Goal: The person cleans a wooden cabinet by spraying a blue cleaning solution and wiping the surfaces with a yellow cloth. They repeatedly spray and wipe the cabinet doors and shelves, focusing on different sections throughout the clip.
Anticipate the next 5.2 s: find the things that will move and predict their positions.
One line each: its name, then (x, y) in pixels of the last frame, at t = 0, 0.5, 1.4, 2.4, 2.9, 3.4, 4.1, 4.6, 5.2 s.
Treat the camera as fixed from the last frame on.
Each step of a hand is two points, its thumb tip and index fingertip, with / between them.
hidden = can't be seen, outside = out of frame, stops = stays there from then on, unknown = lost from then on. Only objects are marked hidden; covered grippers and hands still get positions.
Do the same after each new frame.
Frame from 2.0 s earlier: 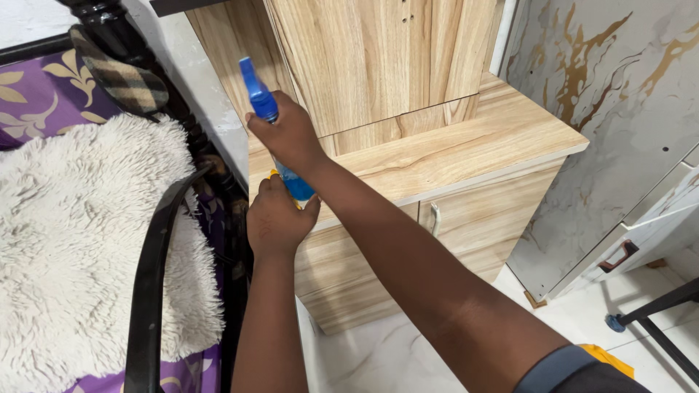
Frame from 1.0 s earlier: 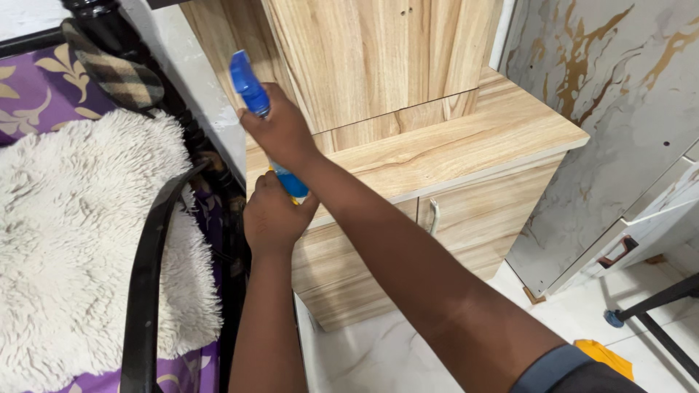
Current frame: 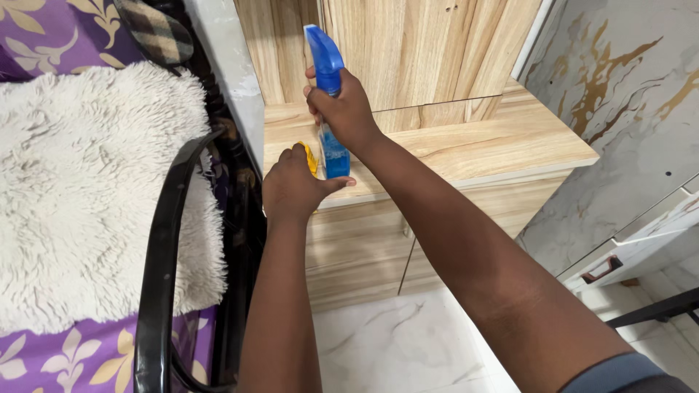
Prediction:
blue spray bottle: (331, 109) (375, 116) (550, 103) (649, 80) (649, 79) (652, 81) (658, 82) (659, 85) (665, 95)
yellow cloth: (308, 160) (341, 146) (485, 130) (578, 111) (580, 112) (584, 111) (589, 110) (588, 110) (602, 119)
left hand: (357, 187)/(303, 165) (405, 184)/(349, 160) (539, 176)/(486, 138) (626, 158)/(573, 119) (633, 158)/(576, 121) (634, 160)/(576, 128) (642, 167)/(582, 130) (634, 171)/(577, 134) (646, 179)/(598, 138)
right hand: (306, 89)/(308, 76) (347, 96)/(348, 80) (534, 81)/(537, 64) (643, 52)/(640, 51) (645, 53)/(641, 46) (647, 53)/(644, 36) (650, 56)/(647, 51) (650, 59)/(651, 43) (652, 73)/(655, 55)

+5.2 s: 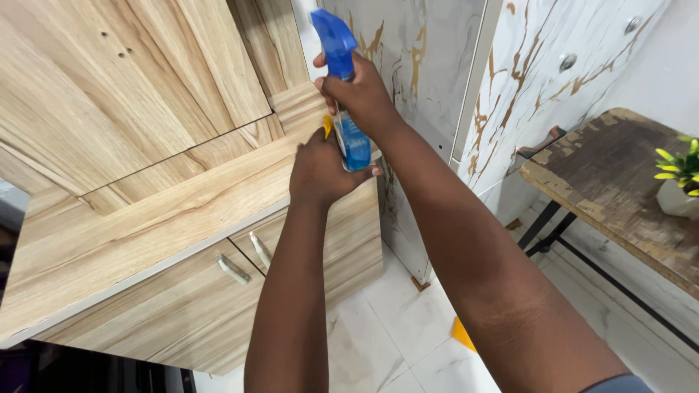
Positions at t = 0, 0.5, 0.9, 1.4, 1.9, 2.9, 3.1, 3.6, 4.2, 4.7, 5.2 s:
blue spray bottle: (345, 98) (301, 118) (259, 135) (227, 150) (182, 175) (154, 218) (122, 264) (109, 362) (80, 375) (68, 389) (99, 373)
yellow cloth: (327, 129) (300, 185) (264, 204) (247, 258) (217, 286) (183, 329) (153, 372) outside outside outside outside
left hand: (379, 175)/(340, 144) (338, 176)/(310, 158) (303, 193)/(277, 171) (273, 206)/(246, 194) (237, 227)/(212, 218) (207, 274)/(179, 251) (179, 314)/(138, 287) outside/(145, 362) outside/(125, 382) outside outside/(135, 387)
right hand: (319, 83)/(318, 65) (272, 113)/(268, 93) (226, 132)/(224, 112) (197, 152)/(190, 132) (145, 182)/(141, 159) (120, 220)/(109, 198) (84, 269)/(83, 245) (72, 367)/(81, 340) (35, 368)/(61, 357) (22, 388)/(40, 373) (51, 364)/(64, 350)

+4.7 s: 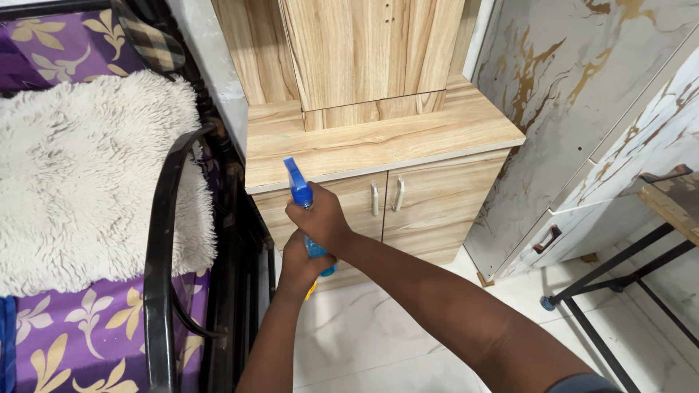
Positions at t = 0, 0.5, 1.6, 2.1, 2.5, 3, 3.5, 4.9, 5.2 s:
blue spray bottle: (310, 219) (334, 216) (446, 211) (525, 200) (562, 196) (580, 197) (530, 210) (354, 204) (361, 166)
yellow cloth: (311, 288) (324, 289) (430, 280) (491, 267) (490, 271) (490, 276) (489, 281) hidden hidden
left hand: (334, 258)/(330, 234) (354, 258)/(346, 235) (461, 247)/(452, 235) (531, 241)/(522, 229) (566, 239)/(554, 232) (574, 244)/(561, 226) (538, 254)/(526, 244) (379, 238)/(354, 217) (380, 202)/(345, 195)
right hand: (291, 207)/(295, 204) (313, 197)/(315, 194) (422, 190)/(425, 193) (499, 176)/(498, 176) (534, 173)/(531, 170) (551, 170)/(548, 161) (501, 185)/(499, 181) (345, 237)/(340, 208) (360, 206)/(360, 190)

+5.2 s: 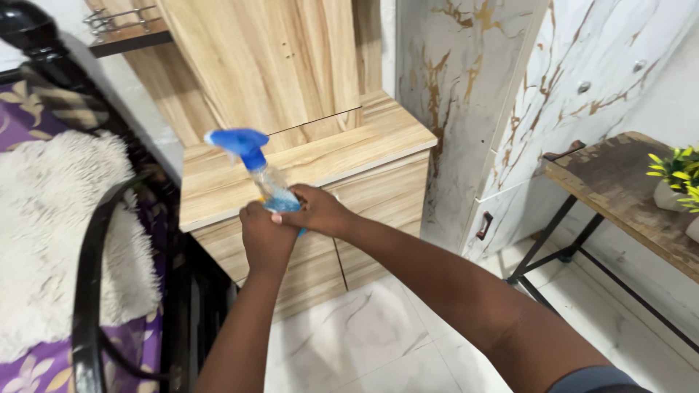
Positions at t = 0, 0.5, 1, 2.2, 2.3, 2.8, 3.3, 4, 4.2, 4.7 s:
blue spray bottle: (268, 182) (330, 93) outside outside outside outside outside stops
yellow cloth: hidden (303, 117) outside outside outside outside outside (404, 24) (408, 44) (373, 20)
left hand: (300, 212)/(268, 211) (319, 128)/(299, 94) (325, 3)/outside outside outside outside outside outside outside (357, 4)/outside
right hand: (275, 219)/(281, 203) (329, 127)/(337, 112) (377, 24)/(387, 3) outside outside outside outside outside (440, 28)/(422, 27) (359, 30)/(353, 35)

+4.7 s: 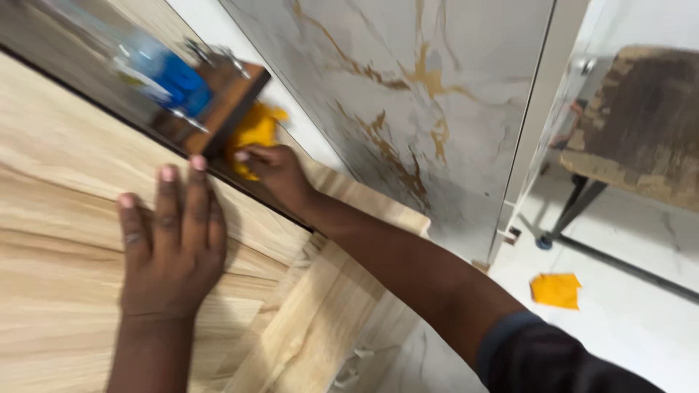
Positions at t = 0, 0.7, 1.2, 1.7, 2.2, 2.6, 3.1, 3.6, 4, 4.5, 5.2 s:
yellow cloth: (253, 133) (272, 131) (280, 129) (257, 143) (266, 127) (270, 129) (256, 121) (257, 146) (262, 154) (263, 163) (275, 145)
left hand: (224, 216)/(203, 185) (258, 220)/(232, 171) (309, 202)/(266, 194) (307, 207)/(273, 204) (310, 207)/(276, 202) (313, 210)/(274, 209) (312, 205)/(271, 211) (315, 206)/(273, 209) (316, 206)/(274, 204) (316, 204)/(281, 193) (313, 207)/(286, 198)
right hand: (246, 160)/(244, 165) (264, 172)/(255, 154) (278, 161)/(267, 145) (266, 171)/(258, 163) (262, 162)/(254, 144) (266, 159)/(263, 143) (261, 157)/(256, 144) (262, 166)/(256, 152) (271, 179)/(256, 169) (267, 180)/(255, 167) (276, 172)/(266, 153)

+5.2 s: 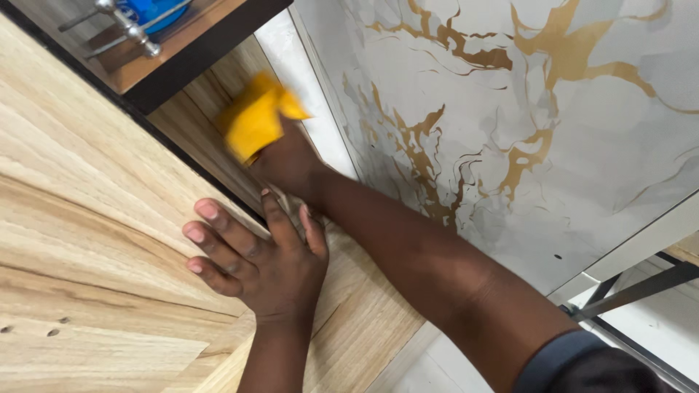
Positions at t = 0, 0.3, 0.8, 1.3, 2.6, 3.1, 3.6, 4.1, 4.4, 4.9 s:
yellow cloth: (257, 118) (265, 167) (304, 133) (255, 168) (283, 181) (315, 188) (295, 212) (302, 213) (306, 247) outside
left hand: (297, 218)/(257, 198) (298, 225)/(257, 202) (296, 224)/(259, 211) (298, 221)/(255, 201) (289, 226)/(253, 209) (332, 226)/(288, 204) (327, 234)/(273, 218) (353, 241)/(287, 210) (335, 293)/(274, 253) outside
right hand: (252, 156)/(241, 126) (253, 183)/(248, 167) (292, 135)/(288, 121) (252, 187)/(247, 178) (285, 209)/(287, 198) (289, 243)/(286, 234) (299, 237)/(295, 226) (302, 215)/(290, 209) (308, 247)/(298, 240) outside

